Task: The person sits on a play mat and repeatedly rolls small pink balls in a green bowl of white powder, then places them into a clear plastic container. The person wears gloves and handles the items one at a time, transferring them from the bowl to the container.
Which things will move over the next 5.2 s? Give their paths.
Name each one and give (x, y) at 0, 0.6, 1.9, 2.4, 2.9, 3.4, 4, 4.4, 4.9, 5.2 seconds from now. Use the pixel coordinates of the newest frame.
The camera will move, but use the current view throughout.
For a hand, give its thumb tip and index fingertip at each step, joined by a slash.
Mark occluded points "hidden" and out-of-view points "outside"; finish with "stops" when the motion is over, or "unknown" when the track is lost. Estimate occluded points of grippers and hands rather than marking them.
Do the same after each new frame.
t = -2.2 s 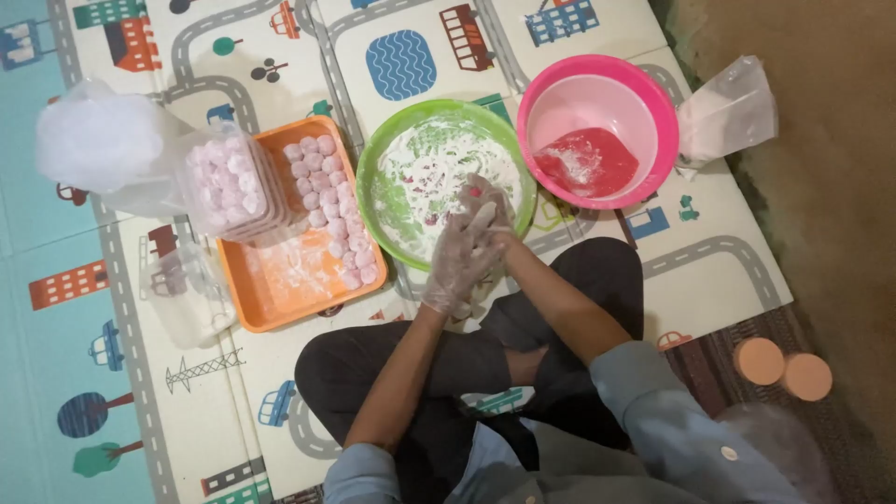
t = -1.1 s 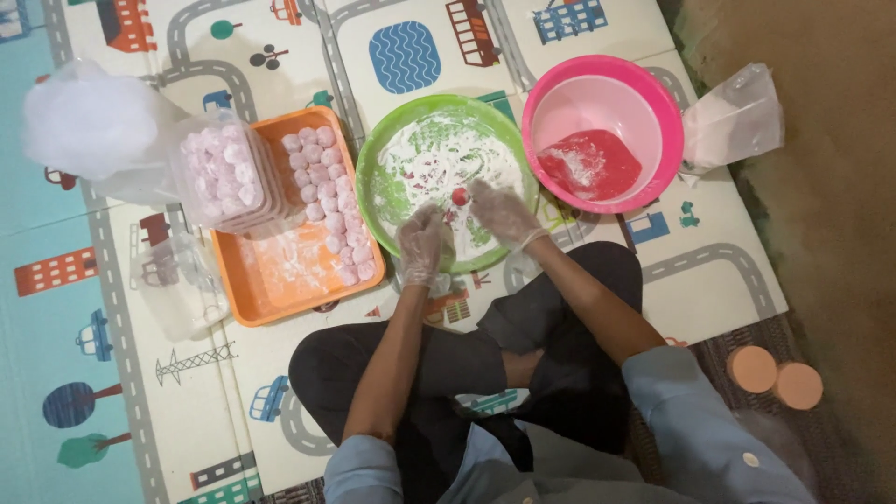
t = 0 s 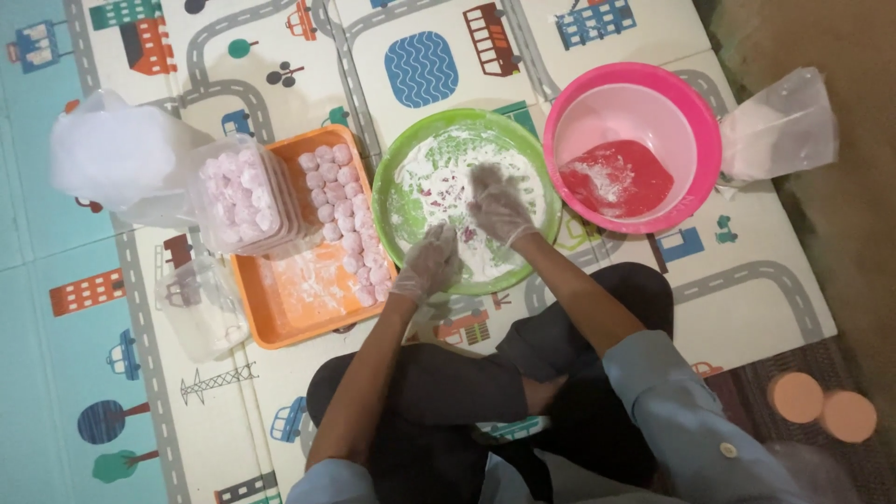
small pink dough ball: hidden hidden hidden hidden (462, 221) (462, 220) (461, 226) (461, 224) (365, 209) (324, 231)
left hand: (456, 260)/(450, 236) (449, 246)/(440, 218) (457, 246)/(445, 213) (450, 251)/(449, 229) (461, 220)/(458, 214) (468, 224)/(464, 217) (453, 230)/(453, 229) (461, 224)/(458, 215) (387, 212)/(393, 215) (352, 231)/(352, 227)
right hand: (471, 213)/(476, 187) (465, 198)/(461, 174) (464, 249)/(453, 228) (476, 223)/(481, 201) (454, 229)/(447, 217) (464, 227)/(458, 214) (459, 235)/(462, 227) (462, 228)/(462, 223) stops

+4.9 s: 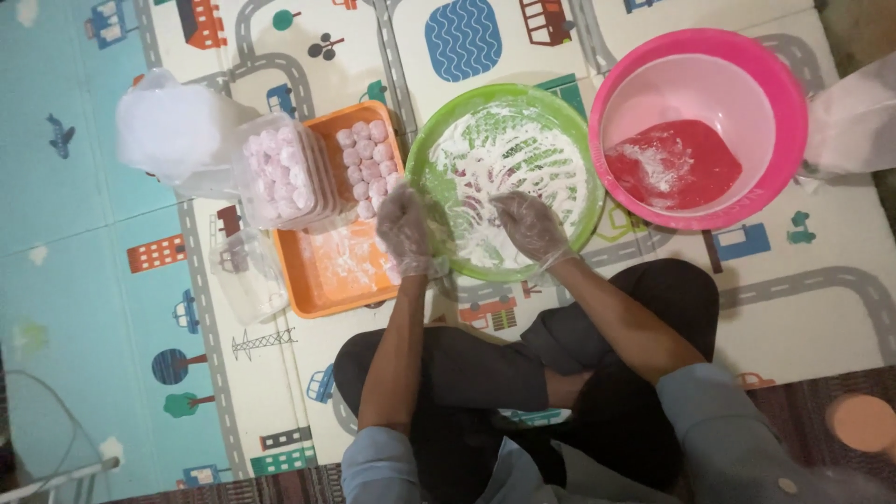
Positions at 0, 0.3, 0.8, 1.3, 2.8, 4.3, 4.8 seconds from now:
small pink dough ball: (393, 188) (354, 208) hidden hidden hidden hidden hidden
small pink dough ball: hidden hidden hidden hidden (570, 158) (500, 226) hidden
left hand: (415, 192)/(421, 194) (382, 209)/(382, 204) (399, 208)/(390, 202) (511, 180)/(498, 152) (597, 200)/(591, 171) (493, 216)/(510, 173) (462, 257)/(471, 190)
right hand: (492, 210)/(489, 199) (495, 209)/(492, 202) (507, 203)/(504, 194) (618, 179)/(613, 146) (585, 177)/(581, 163) (510, 224)/(496, 213) (468, 237)/(457, 215)

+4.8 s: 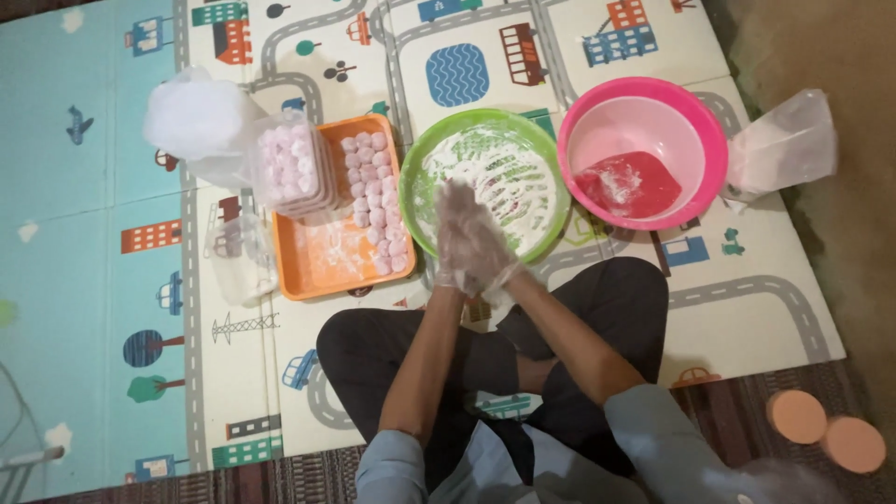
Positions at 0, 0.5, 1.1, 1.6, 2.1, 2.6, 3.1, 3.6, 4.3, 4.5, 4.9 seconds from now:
left hand: (437, 247)/(448, 191) (441, 261)/(439, 204) (446, 208)/(456, 171) (441, 207)/(448, 172) (450, 233)/(449, 201) (460, 243)/(447, 207) (464, 235)/(472, 206) (468, 224)/(495, 201) (449, 231)/(476, 201) (459, 275)/(444, 224) (435, 219)/(460, 188)
right hand: (443, 222)/(435, 201) (446, 239)/(445, 210) (455, 217)/(462, 179) (467, 214)/(467, 182) (468, 224)/(458, 191) (462, 234)/(455, 205) (451, 243)/(449, 212) unknown

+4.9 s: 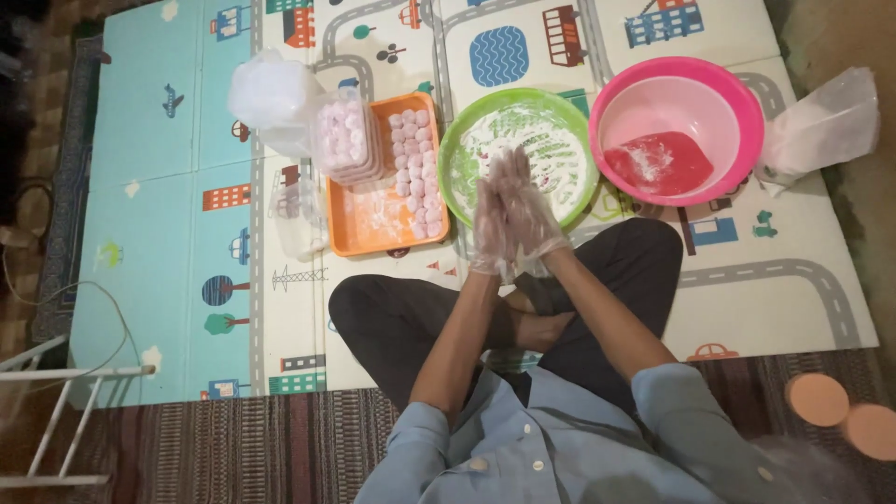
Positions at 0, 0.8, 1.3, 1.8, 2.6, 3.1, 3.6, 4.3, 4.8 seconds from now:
left hand: (476, 178)/(501, 151) (482, 197)/(484, 153) (486, 155)/(507, 131) (476, 174)/(493, 155) (501, 200)/(498, 196) (498, 202)/(505, 198) (498, 193)/(508, 191) (496, 200)/(501, 197) (505, 213)/(509, 202)

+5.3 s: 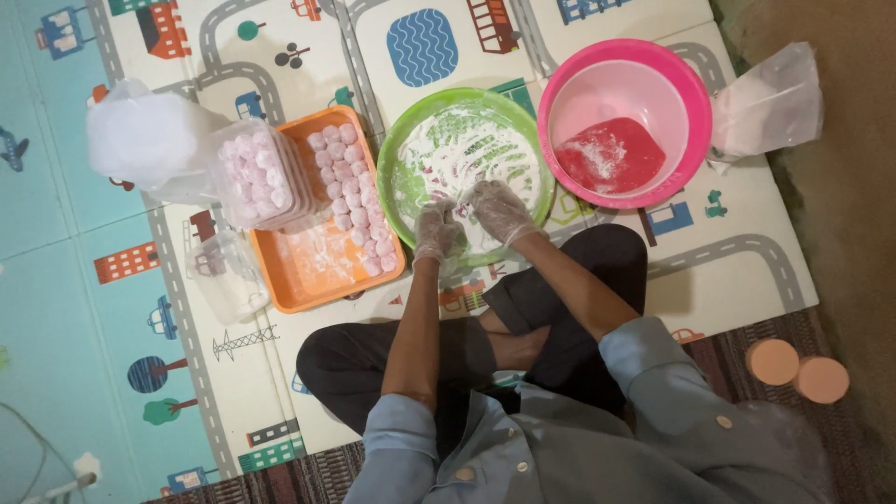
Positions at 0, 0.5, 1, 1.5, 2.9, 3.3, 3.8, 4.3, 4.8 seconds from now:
small pink dough ball: (461, 210) (464, 209) (462, 209) (463, 205) (460, 205) (444, 200) (345, 226) (342, 232) (340, 237)
left hand: (450, 211)/(457, 204) (452, 212)/(458, 203) (452, 215)/(457, 201) (453, 211)/(458, 199) (455, 204)/(457, 202) (447, 199)/(445, 196) (358, 223)/(358, 218) (372, 251)/(356, 238) (358, 217)/(340, 205)
right hand: (476, 211)/(478, 209) (480, 204)/(483, 199) (476, 206)/(477, 198) (475, 199)/(477, 194) (466, 208)/(469, 200) (438, 213)/(434, 206) (417, 227)/(419, 222) (447, 212)/(445, 205) (485, 179)/(485, 176)

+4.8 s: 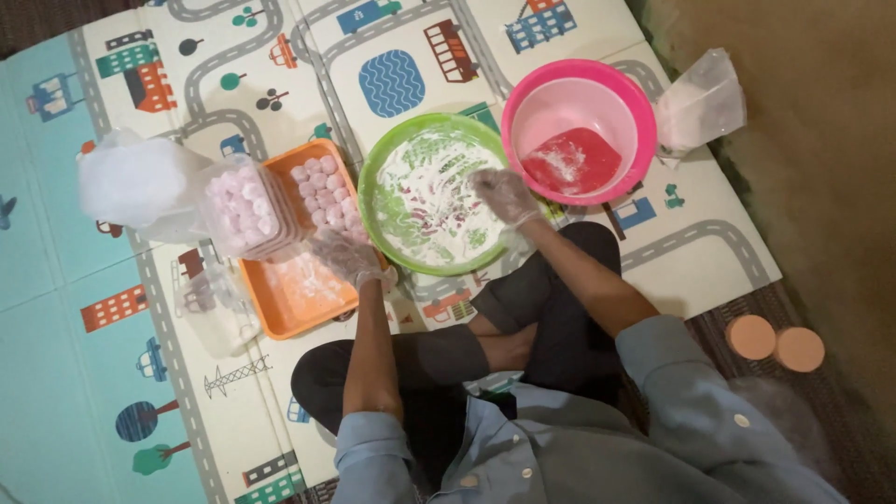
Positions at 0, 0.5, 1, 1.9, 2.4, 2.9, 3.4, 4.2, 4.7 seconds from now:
small pink dough ball: hidden hidden hidden (522, 155) (503, 158) (485, 164) (464, 157) hidden hidden
left hand: (350, 236)/(332, 228) (441, 177)/(400, 159) (535, 187)/(511, 153) (549, 189)/(527, 155) (537, 199)/(531, 181) (525, 190)/(508, 170) (508, 162)/(513, 161) (413, 194)/(436, 179) (400, 202)/(418, 178)
right hand: (466, 188)/(465, 186) (533, 161)/(532, 148) (538, 174)/(518, 162) (522, 157)/(521, 153) (500, 160)/(501, 147) (511, 158)/(507, 153) (471, 169)/(464, 163) (437, 212)/(422, 190) (442, 208)/(418, 197)

